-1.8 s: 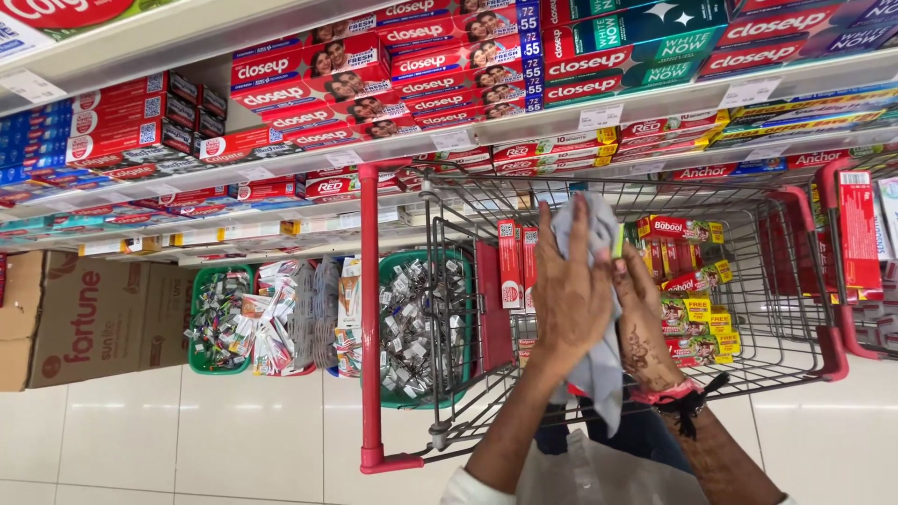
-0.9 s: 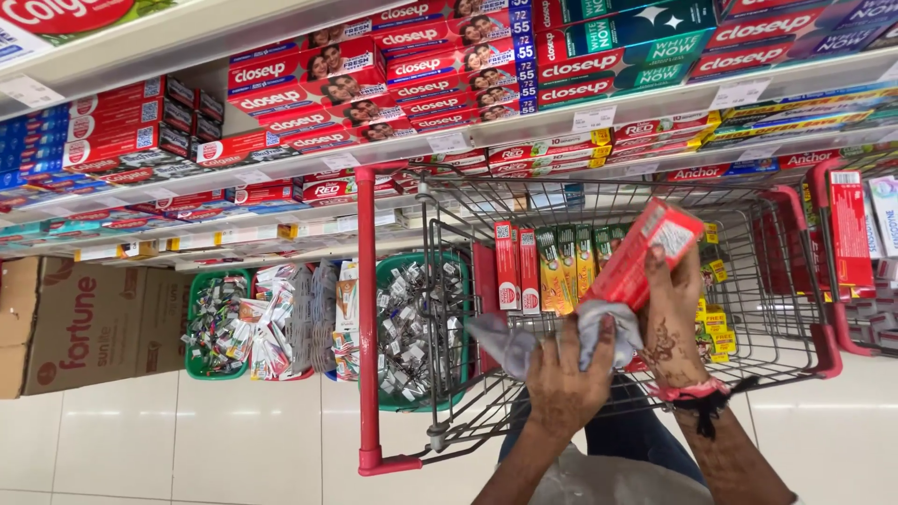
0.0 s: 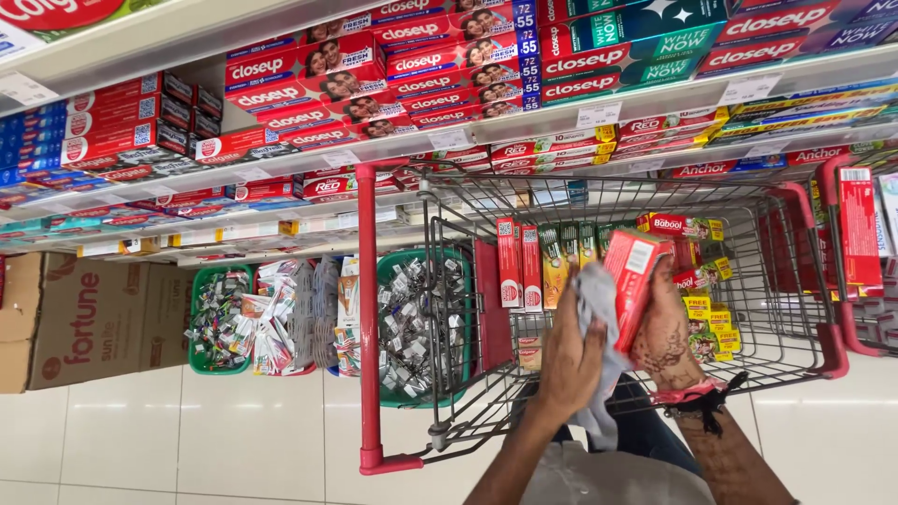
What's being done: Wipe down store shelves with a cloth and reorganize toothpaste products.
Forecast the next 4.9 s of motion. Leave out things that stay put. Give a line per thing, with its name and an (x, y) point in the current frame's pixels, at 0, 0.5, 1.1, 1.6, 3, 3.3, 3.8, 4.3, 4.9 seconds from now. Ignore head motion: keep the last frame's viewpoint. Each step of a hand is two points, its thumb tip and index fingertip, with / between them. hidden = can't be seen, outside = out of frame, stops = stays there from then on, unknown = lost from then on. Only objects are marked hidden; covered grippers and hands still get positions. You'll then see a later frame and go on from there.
grey cloth: (600, 337) (597, 385) (598, 288) (532, 254) hidden hidden hidden hidden hidden
red and green Colgate Herbal toothpaste box: (629, 288) (626, 298) (604, 310) (619, 276) outside outside outside outside outside
left hand: (597, 321)/(570, 278) (555, 327)/(574, 322) (609, 300)/(617, 254) (545, 272)/(503, 230) outside outside outside outside outside
right hand: (676, 259)/(626, 245) (675, 299)/(649, 269) (598, 322)/(604, 282) (673, 243)/(692, 208) outside outside outside outside outside

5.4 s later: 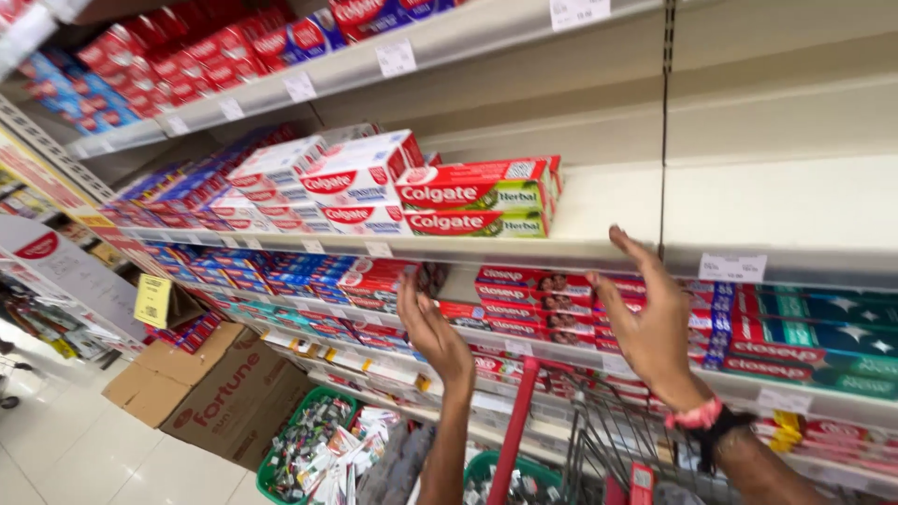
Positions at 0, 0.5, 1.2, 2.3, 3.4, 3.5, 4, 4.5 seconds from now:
left hand: (422, 295)/(410, 271) (425, 251)/(416, 236) (411, 211)/(402, 200) (453, 296)/(439, 287) outside outside outside outside
right hand: (589, 275)/(614, 232) (539, 200)/(554, 146) (541, 201)/(571, 158) (594, 322)/(611, 264) outside outside outside outside

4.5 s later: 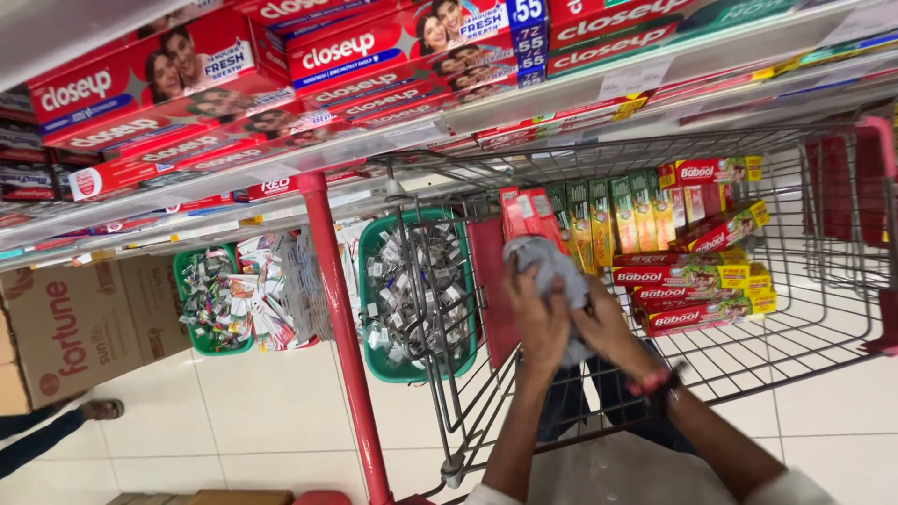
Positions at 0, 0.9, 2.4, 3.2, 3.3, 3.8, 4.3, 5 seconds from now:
grey cloth: (550, 278) (587, 307) (652, 338) (623, 279) (613, 279) (609, 265) (597, 315) (637, 291)
red and green Colgate Herbal toothpaste box: (540, 231) (601, 304) (631, 248) (620, 333) (618, 323) (602, 339) (620, 271) (675, 291)
left hand: (553, 283)/(535, 258) (568, 225)/(553, 218) (672, 366)/(644, 312) (604, 254)/(580, 225) (584, 243)/(555, 224) (580, 241)/(587, 214) (606, 300)/(616, 286) (664, 306)/(647, 269)
right hand: (570, 305)/(571, 280) (631, 334)/(605, 317) (660, 312)/(634, 296) (652, 327)/(620, 327) (649, 329)/(620, 323) (648, 344)/(625, 365) (656, 315)/(624, 312) (691, 258)/(672, 242)

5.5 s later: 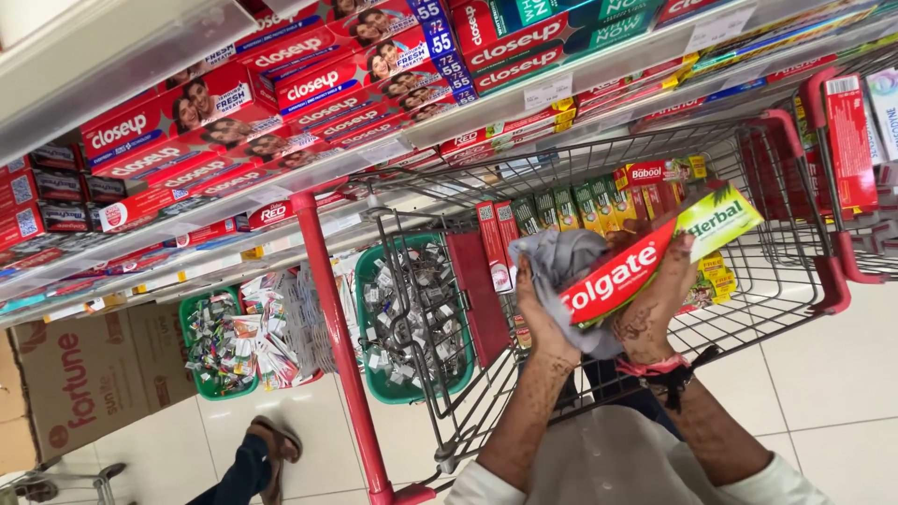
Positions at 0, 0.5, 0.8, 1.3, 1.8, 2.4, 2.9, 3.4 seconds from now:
grey cloth: (561, 274) (554, 259) (582, 247) (570, 313) hidden hidden hidden hidden
red and green Colgate Herbal toothpaste box: (657, 255) (628, 268) (606, 277) (645, 247) (626, 232) (573, 157) outside outside
left hand: (519, 268)/(546, 242) (515, 261)/(543, 247) (608, 270)/(607, 252) (595, 334)/(580, 304) (551, 267)/(550, 243) (470, 184)/(452, 152) outside outside
right hand: (688, 241)/(662, 222) (679, 239)/(635, 227) (624, 249)/(600, 234) (688, 220)/(633, 200) (660, 220)/(628, 202) (698, 154)/(759, 71) outside outside

